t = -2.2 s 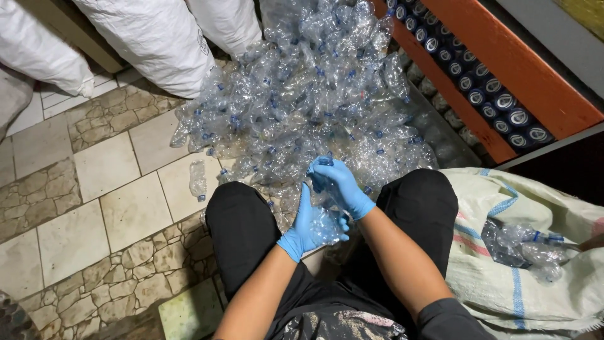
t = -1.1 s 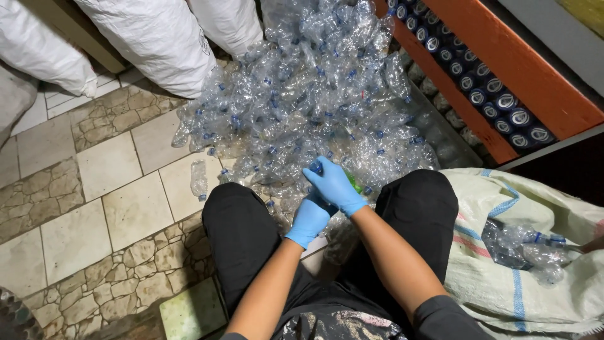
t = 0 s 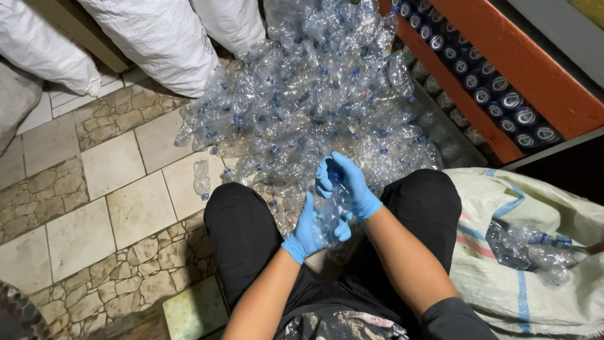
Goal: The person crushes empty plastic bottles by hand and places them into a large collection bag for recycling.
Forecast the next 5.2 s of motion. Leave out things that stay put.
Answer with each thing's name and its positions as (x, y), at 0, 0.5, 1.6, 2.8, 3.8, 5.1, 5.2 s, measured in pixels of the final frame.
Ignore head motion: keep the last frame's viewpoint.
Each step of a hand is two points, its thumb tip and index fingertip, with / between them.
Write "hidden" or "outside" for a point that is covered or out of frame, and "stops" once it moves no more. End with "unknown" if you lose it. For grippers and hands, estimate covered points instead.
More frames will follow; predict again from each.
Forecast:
clear plastic bottle with blue neck ring: (329, 203) (328, 191) (333, 200) (330, 192) (366, 242) (327, 200) (323, 199)
left hand: (301, 189)/(343, 203) (311, 184)/(331, 188) (310, 192)/(333, 191) (337, 206)/(323, 191) (335, 252)/(357, 255) (339, 215)/(338, 199) (332, 218)/(329, 194)
right hand: (336, 149)/(320, 174) (328, 148)/(321, 163) (345, 147)/(328, 162) (334, 154)/(327, 164) (387, 252)/(354, 258) (312, 183)/(320, 188) (309, 182)/(317, 184)

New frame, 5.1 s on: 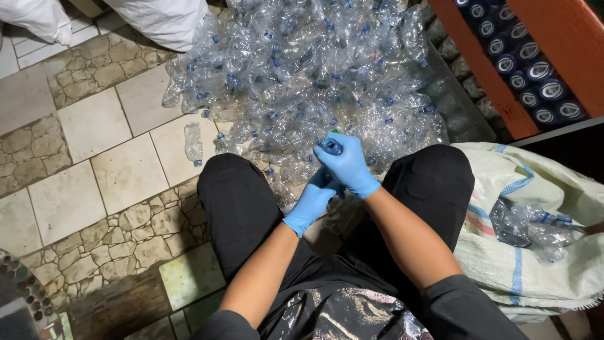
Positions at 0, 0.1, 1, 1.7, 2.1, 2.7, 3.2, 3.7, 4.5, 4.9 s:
clear plastic bottle with blue neck ring: (329, 167) (325, 165) (327, 166) (388, 143) (590, 206) (528, 219) hidden hidden hidden hidden
clear plastic bottle with yellowish neck: hidden hidden hidden hidden hidden hidden hidden hidden (296, 106) (315, 130)
left hand: (343, 184)/(342, 167) (335, 187)/(332, 161) (325, 185)/(324, 175) (333, 164)/(338, 161) (343, 172)/(346, 170) (340, 171)/(343, 171) (320, 120)/(321, 113) (279, 117)/(272, 116) (310, 114)/(282, 103) (316, 153)/(338, 142)
right hand: (316, 151)/(325, 156) (312, 149)/(320, 151) (323, 144)/(325, 144) (386, 131)/(396, 115) (603, 193)/outside outside (489, 102)/(501, 83) (302, 95)/(302, 73) (303, 120)/(306, 98) (347, 122)/(340, 103)

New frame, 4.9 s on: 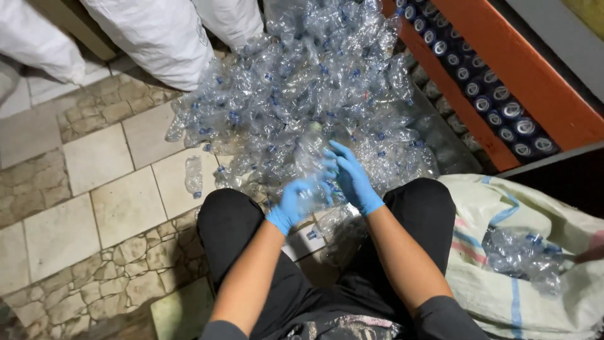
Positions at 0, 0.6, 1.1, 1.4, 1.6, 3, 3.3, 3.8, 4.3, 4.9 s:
clear plastic bottle with yellowish neck: (310, 165) (321, 207) (315, 204) (319, 204) (323, 208) (321, 203) (326, 222) (328, 210) (320, 207) (321, 235)
left hand: (311, 186)/(330, 176) (327, 212)/(329, 212) (314, 212)/(310, 202) (327, 218)/(321, 219) (336, 219)/(342, 227) (334, 211)/(324, 234) (311, 206)/(331, 235) (346, 231)/(334, 204) (326, 218)/(320, 220) (317, 223)/(328, 232)
right hand: (338, 158)/(332, 142) (312, 182)/(312, 176) (302, 182)/(310, 181) (309, 184)/(309, 179) (334, 172)/(303, 176) (329, 171)/(316, 181) (357, 174)/(331, 173) (326, 168)/(325, 179) (319, 174)/(319, 186) (336, 178)/(321, 201)

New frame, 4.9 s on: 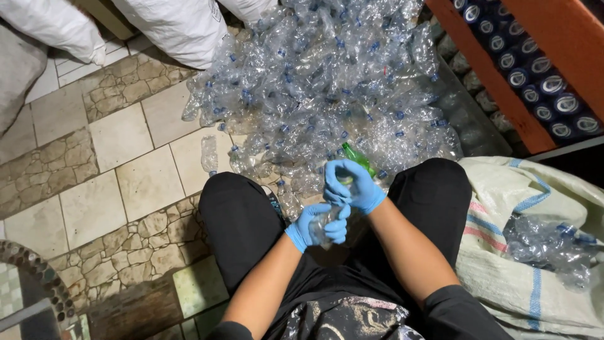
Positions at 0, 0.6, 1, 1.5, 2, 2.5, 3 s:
clear plastic bottle with yellowish neck: (331, 215) (327, 189) (323, 191) (340, 218) (330, 188) (324, 186) (338, 217)
left hand: (328, 203)/(339, 212) (331, 198)/(327, 198) (325, 203)/(325, 206) (347, 218)/(349, 239) (343, 199)/(340, 198) (331, 195)/(329, 203) (339, 211)/(337, 235)
right hand: (347, 156)/(332, 180) (332, 147)/(323, 163) (322, 161)/(319, 167) (353, 172)/(310, 176) (326, 144)/(321, 168) (325, 153)/(319, 167) (358, 156)/(312, 165)

